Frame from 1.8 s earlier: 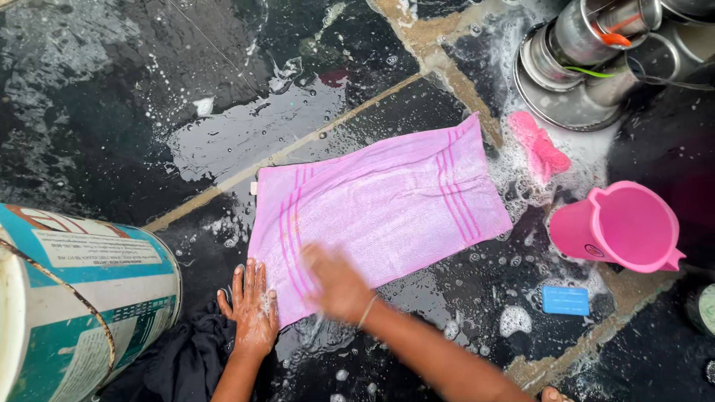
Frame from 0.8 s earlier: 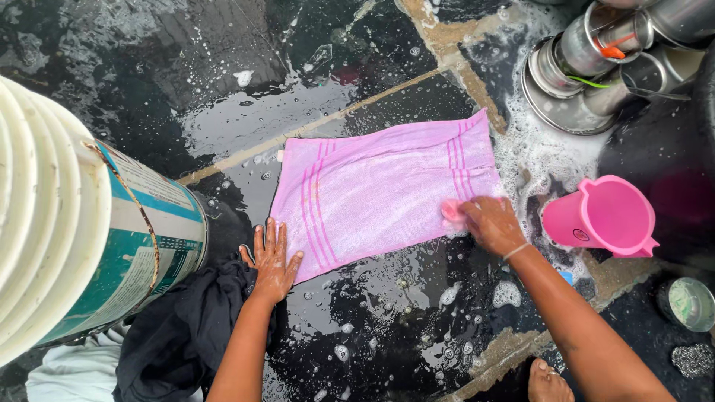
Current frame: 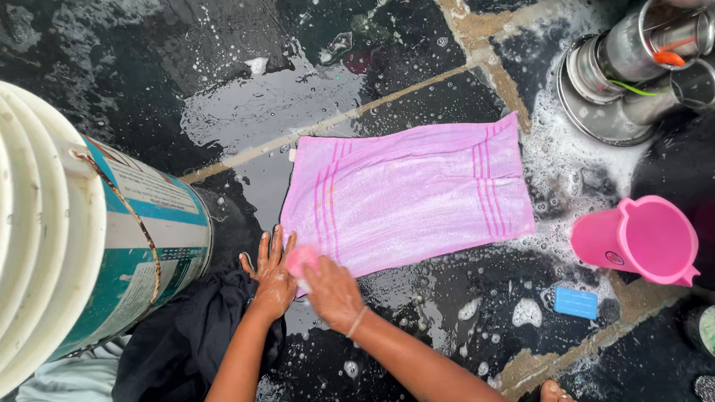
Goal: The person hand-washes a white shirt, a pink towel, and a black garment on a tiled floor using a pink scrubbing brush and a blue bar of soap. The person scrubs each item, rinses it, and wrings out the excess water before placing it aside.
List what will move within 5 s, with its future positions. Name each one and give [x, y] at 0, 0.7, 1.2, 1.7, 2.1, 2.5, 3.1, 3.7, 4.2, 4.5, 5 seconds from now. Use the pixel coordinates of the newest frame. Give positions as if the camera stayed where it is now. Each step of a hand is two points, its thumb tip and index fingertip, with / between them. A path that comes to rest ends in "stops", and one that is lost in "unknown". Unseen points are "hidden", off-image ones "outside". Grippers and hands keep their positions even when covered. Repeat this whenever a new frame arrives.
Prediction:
pink striped towel: [408, 201] [408, 201] [408, 201] [408, 201] [408, 201] [408, 201] [408, 201] [408, 201] [422, 192] [406, 230] [423, 250]
pink scrubbing brush: [304, 261] [375, 193] [293, 222] [289, 220] [486, 142] [455, 126] [399, 135] [423, 224] [547, 228] [552, 244] [559, 268]
left hand: [300, 272]/[294, 237] [290, 285]/[289, 240] [293, 282]/[291, 239] [294, 282]/[293, 258] [292, 287]/[296, 242] [292, 290]/[293, 245] [295, 287]/[289, 245] [295, 274]/[291, 239] [375, 201]/[357, 164] [357, 309]/[333, 290] [438, 306]/[423, 262]
right hand: [347, 271]/[330, 249] [384, 212]/[384, 206] [350, 218]/[349, 217] [327, 208]/[328, 211] [440, 164]/[447, 169] [455, 136]/[458, 161] [405, 148]/[407, 160] [437, 241]/[436, 243] [542, 240]/[554, 235] [551, 262]/[566, 247] [411, 255]/[458, 230]

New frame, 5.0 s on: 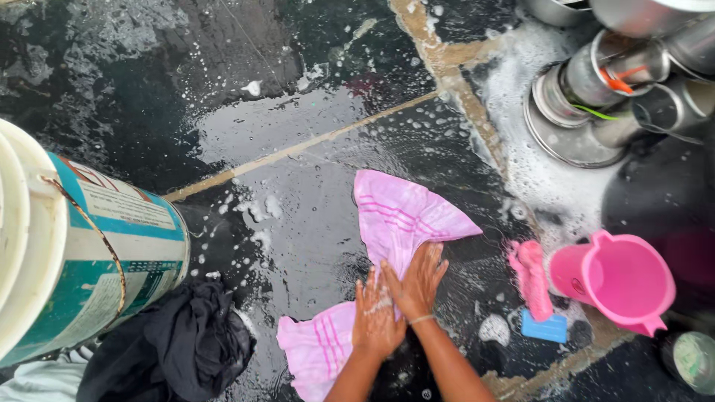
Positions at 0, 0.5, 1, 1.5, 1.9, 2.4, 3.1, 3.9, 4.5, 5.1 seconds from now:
pink striped towel: [391, 259] [349, 314] [360, 313] [349, 324] [391, 320] outside outside outside [434, 352] outside
left hand: [405, 313]/[391, 271] [406, 305]/[404, 272] [410, 302]/[401, 290] [406, 303]/[397, 274] [378, 327]/[369, 305] [326, 380]/[310, 340] [439, 396]/[433, 340] [448, 364]/[441, 341] [410, 287]/[369, 256] outside
right hand: [382, 265]/[427, 241] [370, 291]/[379, 261] [373, 310]/[376, 300] [374, 238]/[385, 239] [456, 244]/[456, 236] [353, 360]/[341, 329] [405, 310]/[412, 293] [438, 355]/[434, 317] [380, 222]/[390, 220] [337, 303]/[339, 300]

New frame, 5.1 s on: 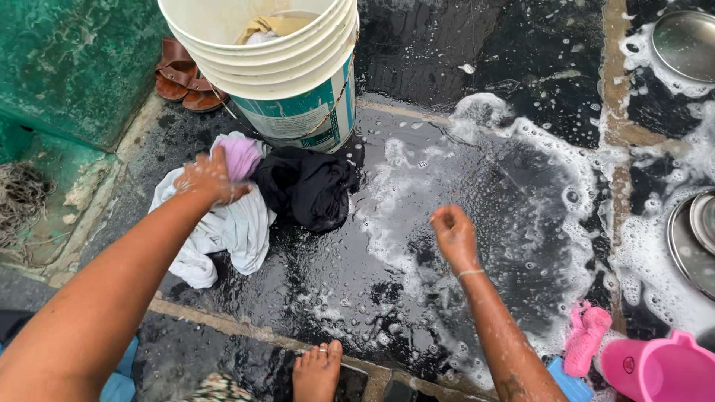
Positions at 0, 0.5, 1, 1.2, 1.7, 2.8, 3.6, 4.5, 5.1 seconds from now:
pink striped towel: [238, 156] [215, 168] stops
black shorts: [307, 186] [318, 187] [402, 175] [426, 176] [475, 187] [432, 199] [449, 259] [533, 202] [498, 233]
left hand: [257, 187]/[225, 145] [332, 199]/[311, 165] [363, 140]/[391, 123] [348, 112]/[370, 105] [314, 76]/[322, 67] [382, 176]/[384, 180] [456, 309]/[481, 299] [385, 146]/[403, 134] [373, 223]/[384, 219]
right hand: [433, 219]/[436, 219] [377, 258]/[377, 258] [415, 195]/[433, 178] [484, 213]/[504, 195] [683, 239]/[708, 229] [463, 221]/[457, 219] [393, 250]/[386, 249] outside [470, 316]/[451, 297]

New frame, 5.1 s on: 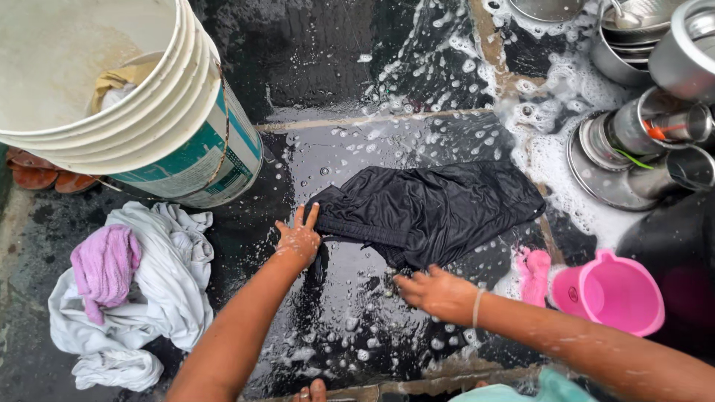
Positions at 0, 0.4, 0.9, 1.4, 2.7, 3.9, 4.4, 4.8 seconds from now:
black shorts: [430, 210] [430, 208] [423, 202] [474, 162] [406, 166] stops
pink plastic mug: [610, 295] [610, 295] [610, 295] [610, 295] [604, 309] outside outside [565, 209]
left hand: [310, 249]/[321, 240] [321, 217]/[331, 202] [326, 200]/[323, 201] [305, 131]/[295, 103] [421, 269]/[410, 247] [399, 271]/[384, 211] [400, 265]/[387, 205] [393, 217]/[380, 182]
right hand: [432, 303]/[409, 292] [434, 258]/[426, 250] [514, 193]/[525, 185] [697, 170]/outside [604, 328]/[589, 314] [682, 273]/[681, 274] [711, 244]/[708, 226] [596, 243]/[568, 219]

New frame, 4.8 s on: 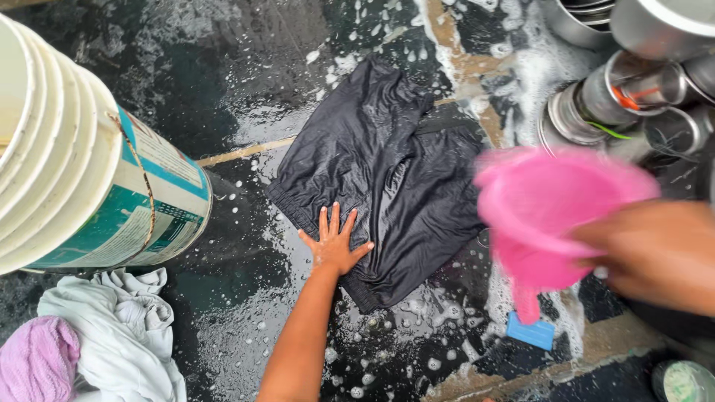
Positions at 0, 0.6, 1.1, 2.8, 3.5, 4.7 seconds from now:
pink plastic mug: [559, 223] [592, 200] [601, 209] stops
blue soap bar: [530, 331] [530, 331] [539, 328] [361, 178] [361, 178] [396, 81]
left hand: [374, 246]/[354, 209] [304, 274]/[293, 235] [280, 302]/[269, 258] [322, 293]/[303, 224] [322, 289]/[305, 225] [268, 207]/[262, 207]
right hand: [599, 266]/[563, 240] [579, 232]/[583, 220] [529, 347]/[527, 318] [323, 252]/[332, 221] [312, 217]/[318, 190] [396, 114]/[410, 113]

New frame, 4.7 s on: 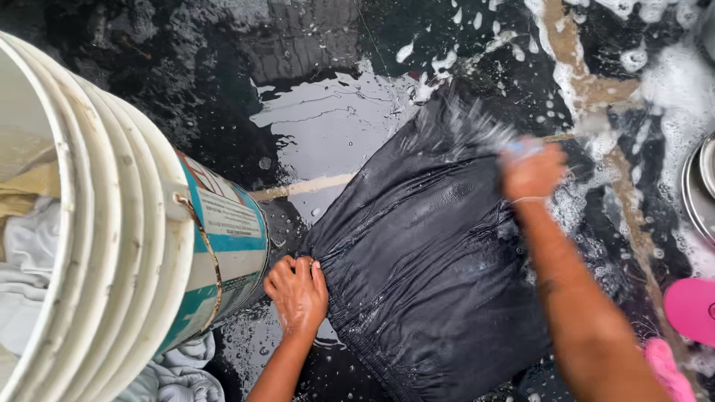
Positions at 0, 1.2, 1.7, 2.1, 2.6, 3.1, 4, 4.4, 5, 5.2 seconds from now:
pink scrubbing brush: [666, 369] [666, 369] [666, 369] [666, 369] [384, 328] [349, 340] [562, 221] [563, 194] [521, 135] [356, 234]
blue soap bar: [522, 148] [444, 125] [642, 281] outside outside outside hidden hidden hidden hidden
left hand: [316, 268]/[307, 265] [305, 271]/[295, 264] [306, 266]/[295, 260] [328, 300]/[301, 273] [379, 380]/[361, 301] [372, 385]/[360, 301] [376, 394]/[362, 305] [374, 396]/[359, 304] outside/[361, 309] [379, 395]/[360, 308]
right hand: [480, 161]/[496, 161] [419, 152]/[436, 136] [572, 258]/[599, 261] [555, 376]/[567, 375] [431, 338]/[432, 335] [411, 322]/[410, 315] [529, 246]/[538, 240] [547, 211]/[560, 203] [500, 150]/[502, 143] [386, 241]/[380, 236]

